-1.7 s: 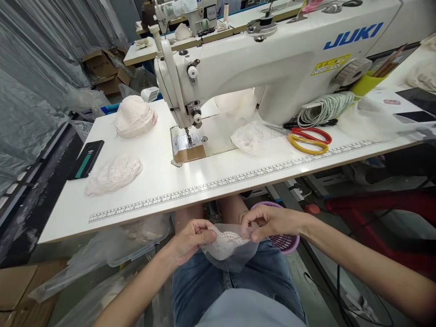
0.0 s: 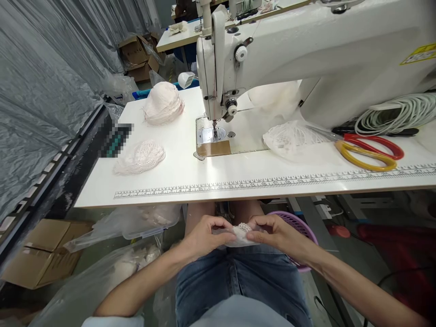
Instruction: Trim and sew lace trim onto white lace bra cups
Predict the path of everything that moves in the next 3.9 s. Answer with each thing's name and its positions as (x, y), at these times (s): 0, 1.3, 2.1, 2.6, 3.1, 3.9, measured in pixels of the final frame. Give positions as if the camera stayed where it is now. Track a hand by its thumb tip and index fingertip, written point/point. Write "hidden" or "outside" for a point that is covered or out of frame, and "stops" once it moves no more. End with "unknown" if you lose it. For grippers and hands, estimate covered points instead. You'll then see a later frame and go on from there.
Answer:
white lace bra cup: (241, 234) (235, 236) (235, 234) (202, 185) (210, 152) (210, 147)
left hand: (238, 237)/(238, 237) (242, 233)/(237, 232) (241, 229)/(238, 230) (213, 149)/(211, 155) (220, 135)/(218, 138) unknown
right hand: (246, 234)/(252, 241) (250, 239)/(251, 243) (238, 230)/(250, 238) (228, 164)/(235, 173) (230, 141)/(219, 143) (224, 148)/(216, 146)

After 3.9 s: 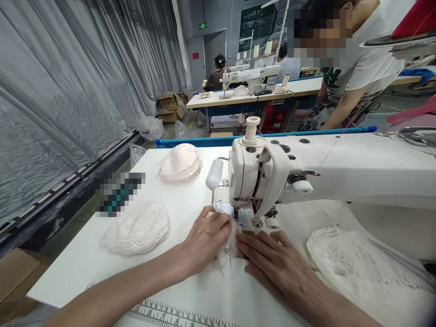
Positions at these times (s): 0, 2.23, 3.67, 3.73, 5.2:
white lace bra cup: (227, 247) (219, 211) outside outside (208, 251)
right hand: (248, 258)/(236, 247) (243, 254)/(234, 244) outside outside (257, 241)/(245, 240)

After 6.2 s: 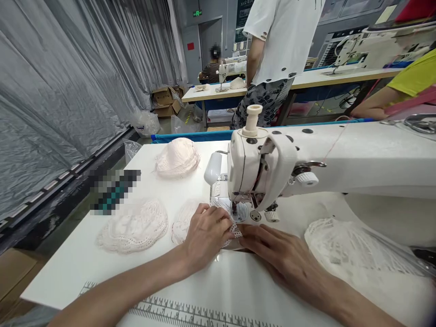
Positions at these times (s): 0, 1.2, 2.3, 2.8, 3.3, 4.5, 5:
white lace bra cup: (201, 227) (195, 230) (201, 210) (206, 203) (207, 202) (216, 190) hidden
left hand: (235, 227)/(234, 227) (232, 246)/(233, 253) (233, 225)/(235, 219) (231, 217)/(234, 215) (231, 225)/(237, 226) (221, 212)/(231, 205) unknown
right hand: (259, 246)/(239, 243) (248, 230)/(229, 213) (258, 245)/(238, 237) (261, 242)/(237, 229) (259, 248)/(236, 238) (258, 245)/(237, 235) (304, 287)/(319, 260)

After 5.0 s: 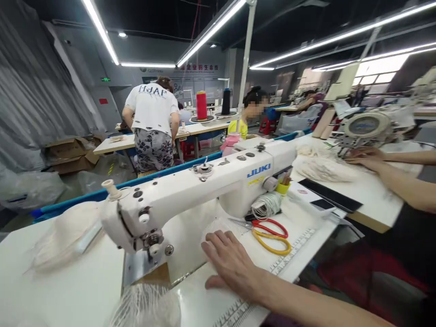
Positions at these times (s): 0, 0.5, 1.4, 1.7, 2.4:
white lace bra cup: (228, 234) (264, 251) outside outside outside
right hand: (203, 285)/(205, 256) (265, 205)/(262, 216) outside/(198, 265) (192, 315)/(203, 314) outside

